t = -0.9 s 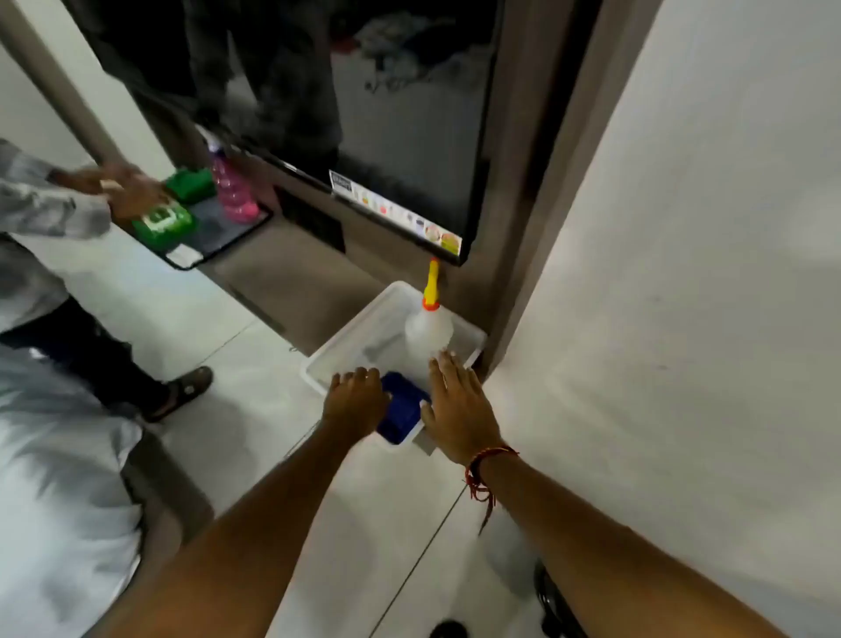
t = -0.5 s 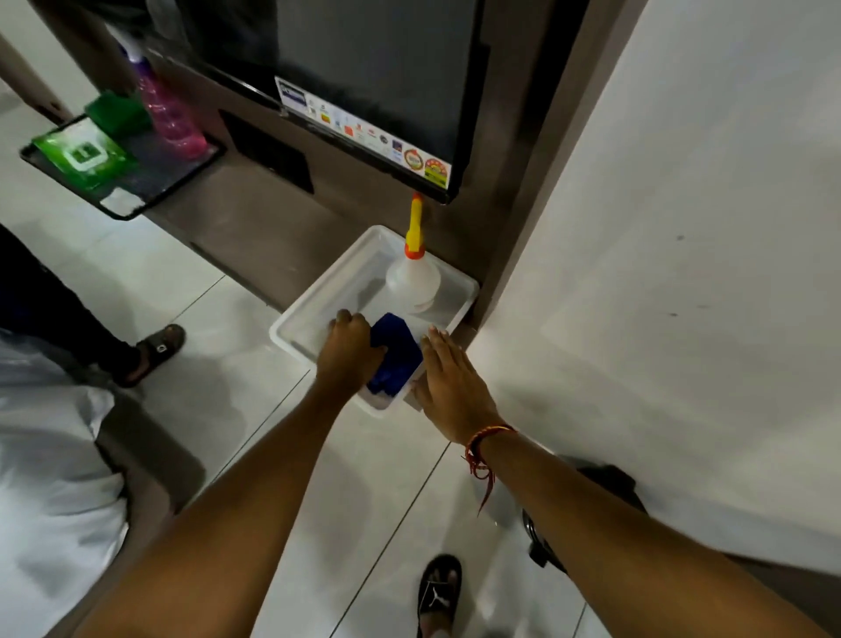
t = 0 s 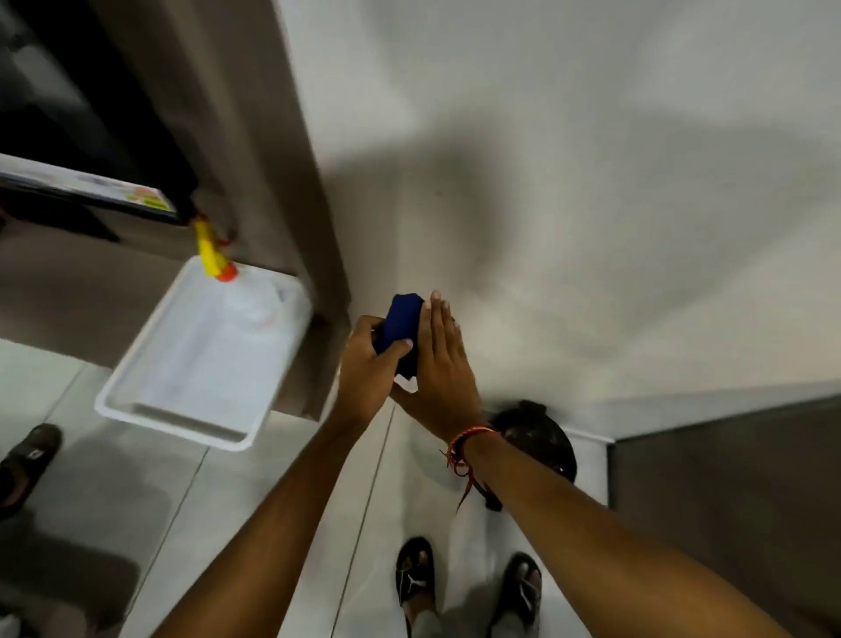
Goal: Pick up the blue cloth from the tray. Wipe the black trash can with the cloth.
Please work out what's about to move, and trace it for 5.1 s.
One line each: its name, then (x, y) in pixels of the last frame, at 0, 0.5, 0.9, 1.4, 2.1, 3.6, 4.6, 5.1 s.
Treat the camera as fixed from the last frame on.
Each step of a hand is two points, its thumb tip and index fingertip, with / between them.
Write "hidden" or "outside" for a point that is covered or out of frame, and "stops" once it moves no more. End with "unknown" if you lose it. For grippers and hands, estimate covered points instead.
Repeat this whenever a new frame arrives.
blue cloth: (401, 332) (539, 458) (564, 436) (514, 442) (506, 453) (564, 455) (516, 479) (527, 495)
left hand: (403, 338)/(391, 323) (536, 457)/(537, 459) (518, 507)/(489, 447) (518, 501)/(488, 450) (517, 503)/(486, 451) (517, 505)/(489, 450) (503, 496)/(487, 448) (542, 515)/(532, 482)
right hand: (381, 372)/(424, 305) (543, 479)/(555, 443) (564, 451)/(571, 425) (507, 460)/(504, 430) (507, 473)/(498, 443) (557, 471)/(564, 444) (505, 497)/(512, 467) (545, 459)/(549, 439)

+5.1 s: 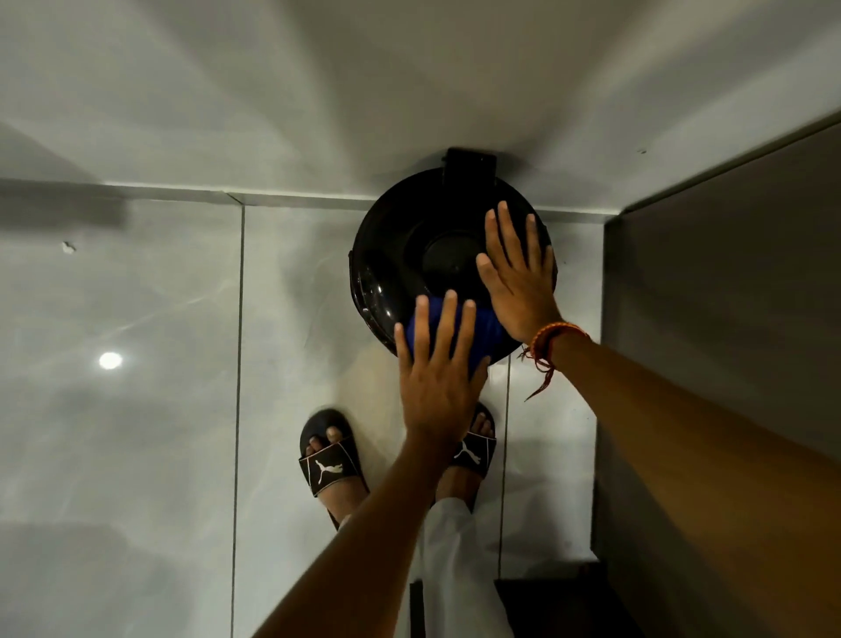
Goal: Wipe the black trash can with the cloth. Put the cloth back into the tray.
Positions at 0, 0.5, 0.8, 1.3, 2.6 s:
blue cloth: (457, 332) (371, 261) (381, 298) (413, 342) hidden
left hand: (485, 361)/(461, 307) (388, 269)/(347, 237) (402, 313)/(353, 279) (450, 345)/(386, 324) unknown

